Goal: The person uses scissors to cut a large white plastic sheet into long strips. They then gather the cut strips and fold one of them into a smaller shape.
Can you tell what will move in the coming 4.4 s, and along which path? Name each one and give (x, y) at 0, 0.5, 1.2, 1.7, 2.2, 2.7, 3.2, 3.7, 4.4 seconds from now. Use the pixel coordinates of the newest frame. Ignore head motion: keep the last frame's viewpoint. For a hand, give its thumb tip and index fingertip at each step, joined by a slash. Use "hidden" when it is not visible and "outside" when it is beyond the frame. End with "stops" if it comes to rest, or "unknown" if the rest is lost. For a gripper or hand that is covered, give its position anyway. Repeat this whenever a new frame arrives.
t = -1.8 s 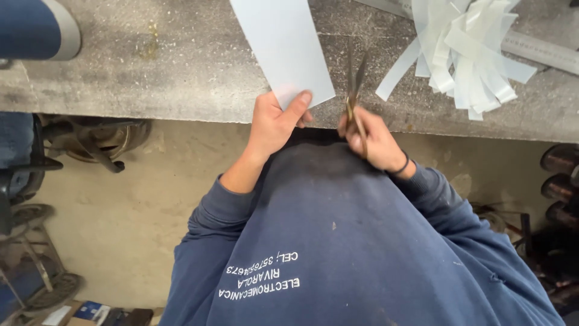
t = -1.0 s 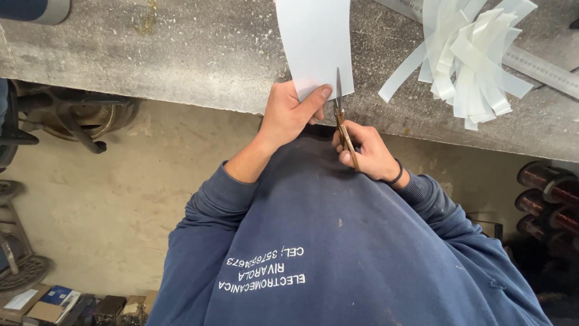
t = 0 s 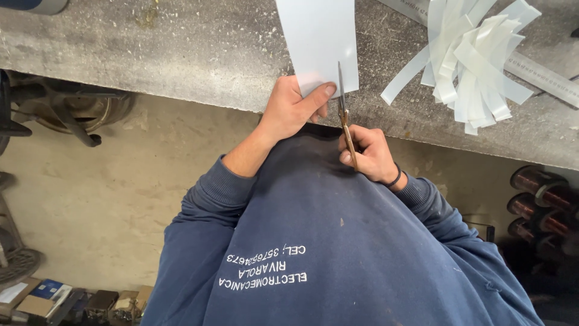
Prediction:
white plastic sheet piece: (319, 42) (319, 41) (319, 54) (320, 58) (318, 57) (327, 69) (321, 65) (318, 92) (322, 98)
left hand: (329, 87)/(328, 108) (327, 91)/(330, 105) (315, 71)/(317, 83) (314, 75)/(305, 100) (311, 76)/(303, 100) (324, 89)/(311, 112) (321, 89)/(311, 114) (314, 70)/(303, 97) (316, 75)/(311, 100)

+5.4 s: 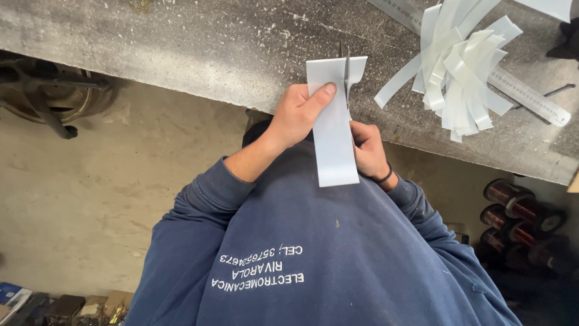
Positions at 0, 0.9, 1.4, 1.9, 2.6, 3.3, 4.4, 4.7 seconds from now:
metal scissors with brass handles: (348, 100) (350, 91) (357, 89) (353, 102) (368, 91) (353, 95) (331, 117) (330, 117)
white plastic sheet piece: (333, 120) (335, 118) (321, 114) (359, 45) (326, 105) (323, 36) (326, 46) (325, 47)
narrow white plastic strip: hidden hidden (348, 5) (403, 17) (443, 65) (443, 65) hidden hidden
left hand: (334, 86)/(325, 116) (333, 88)/(326, 116) (321, 78)/(317, 105) (377, 19)/(371, 32) (332, 76)/(328, 70) (316, 85)/(315, 102) (322, 75)/(316, 94) (321, 74)/(316, 92)
right hand: (338, 134)/(336, 141) (331, 140)/(335, 140) (339, 129)/(338, 131) (341, 137)/(336, 137) (337, 125)/(336, 108) (349, 128)/(335, 123) (326, 155)/(329, 151) (325, 155)/(328, 152)

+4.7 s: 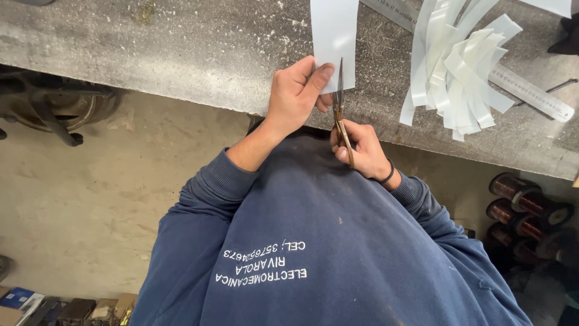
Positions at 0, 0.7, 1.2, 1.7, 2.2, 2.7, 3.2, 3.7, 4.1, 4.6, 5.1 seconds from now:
white plastic sheet piece: (334, 41) (334, 41) (336, 42) (335, 42) (333, 42) (322, 46) (329, 50) (325, 50) (331, 58) (329, 65) (338, 80)
left hand: (330, 68)/(324, 87) (331, 68)/(325, 87) (332, 68)/(326, 88) (331, 70)/(322, 89) (329, 69)/(320, 89) (313, 48)/(315, 74) (323, 65)/(323, 86) (318, 63)/(330, 74) (322, 62)/(320, 82) (321, 63)/(321, 82) (329, 74)/(330, 98)

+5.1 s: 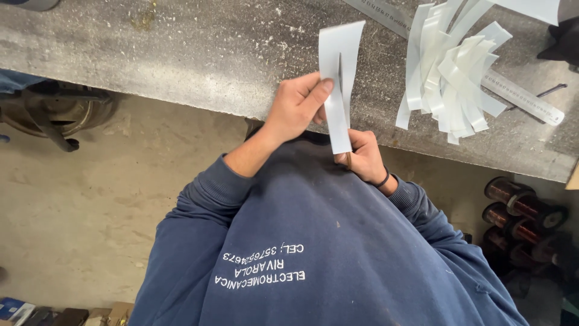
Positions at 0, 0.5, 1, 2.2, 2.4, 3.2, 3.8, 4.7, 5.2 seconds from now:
metal scissors with brass handles: (345, 110) (342, 112) (334, 116) (342, 115) (342, 112) (361, 107) (504, 113) (567, 134) (530, 141)
white plastic sheet piece: (337, 86) (334, 85) (324, 86) (333, 120) (332, 122) (339, 126) (351, 65) (386, 58) hidden
left hand: (328, 80)/(330, 104) (326, 81)/(325, 105) (315, 63)/(323, 68) (329, 78)/(328, 100) (328, 79)/(327, 100) (344, 82)/(343, 100) (350, 24)/(349, 22) (401, 29)/outside unknown
right hand: (335, 153)/(341, 154) (334, 153)/(341, 154) (331, 156)/(339, 156) (331, 142)/(334, 150) (330, 141)/(336, 152) (336, 141)/(337, 145) (426, 134)/(430, 140) (466, 145)/(468, 144) (474, 146)/(473, 142)

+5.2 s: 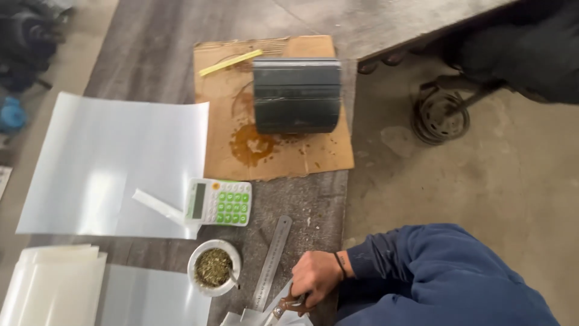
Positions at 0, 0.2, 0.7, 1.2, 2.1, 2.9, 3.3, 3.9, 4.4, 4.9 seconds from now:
metal scissors with brass handles: (280, 309) (263, 298) (265, 257) outside (225, 312) outside stops
pile of white plastic strips: (262, 320) (262, 320) outside (254, 265) (276, 227) (255, 276) (249, 288) (248, 288) (236, 291) (228, 295)
right hand: (299, 309)/(302, 294) (292, 302)/(298, 282) (280, 269)/(285, 260) outside (285, 240)/(288, 204) (271, 281)/(265, 266) (266, 277)/(258, 267) (266, 284)/(265, 269) (254, 312)/(239, 270) (248, 307)/(246, 270)

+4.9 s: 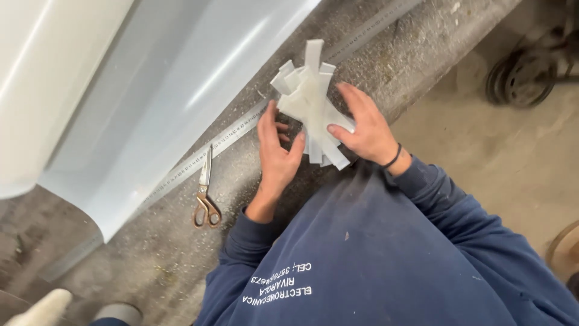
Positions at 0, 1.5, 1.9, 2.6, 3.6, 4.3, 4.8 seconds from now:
pile of white plastic strips: (310, 104) (317, 107) (300, 101) (278, 107) (277, 121) (276, 127) (277, 125)
left hand: (301, 134)/(270, 102) (323, 135)/(306, 112) (301, 143)/(297, 121) (257, 115)/(251, 80) (264, 137)/(273, 96) (262, 136)/(264, 122) (263, 133)/(265, 116)
right hand: (327, 127)/(341, 85) (344, 141)/(339, 124) (318, 117)/(314, 102) (294, 129)/(305, 98) (303, 157)/(291, 114) (284, 154)/(290, 116) (292, 140)/(296, 118)

